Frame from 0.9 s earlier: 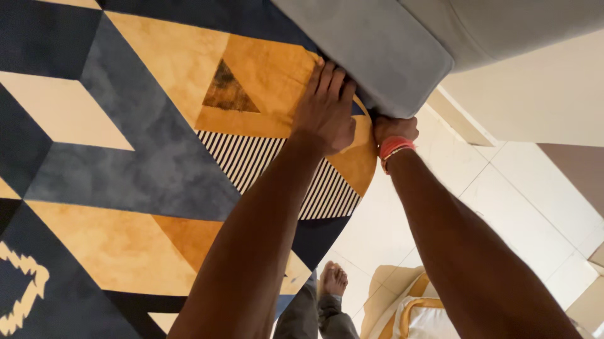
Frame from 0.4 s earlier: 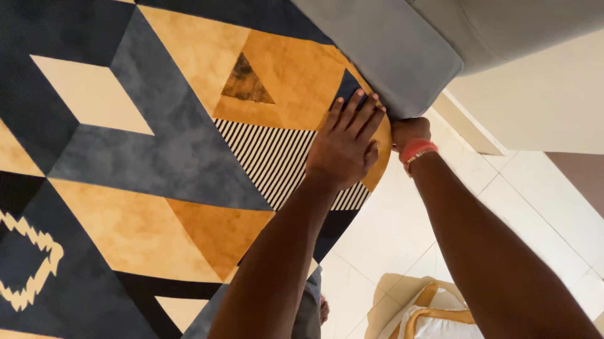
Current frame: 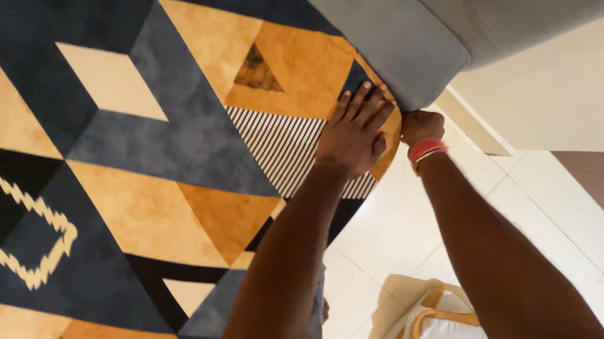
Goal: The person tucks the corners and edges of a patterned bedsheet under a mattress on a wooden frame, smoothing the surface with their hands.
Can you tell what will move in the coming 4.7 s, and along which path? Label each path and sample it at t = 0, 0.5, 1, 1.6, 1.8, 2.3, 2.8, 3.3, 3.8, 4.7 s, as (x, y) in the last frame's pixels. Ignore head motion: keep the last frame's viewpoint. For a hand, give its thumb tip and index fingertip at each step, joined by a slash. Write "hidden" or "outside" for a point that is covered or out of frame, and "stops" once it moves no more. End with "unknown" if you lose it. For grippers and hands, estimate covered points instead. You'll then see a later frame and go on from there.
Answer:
navy and orange patterned bedsheet: (170, 160) (155, 189) (142, 209) (123, 220) (123, 237) (120, 285) (92, 298) (70, 300) (54, 311) outside
left hand: (384, 133)/(389, 99) (246, 253)/(230, 219) (241, 260)/(224, 226) (232, 267)/(210, 236) (230, 277)/(204, 249) (233, 280)/(206, 253) outside/(202, 309) outside outside outside
right hand: (407, 113)/(407, 121) (366, 140)/(379, 109) (332, 93)/(350, 56) (292, 129)/(305, 84) (292, 189)/(300, 149) (246, 274)/(242, 237) (232, 290)/(238, 252) (230, 312)/(245, 279) outside/(229, 304) outside

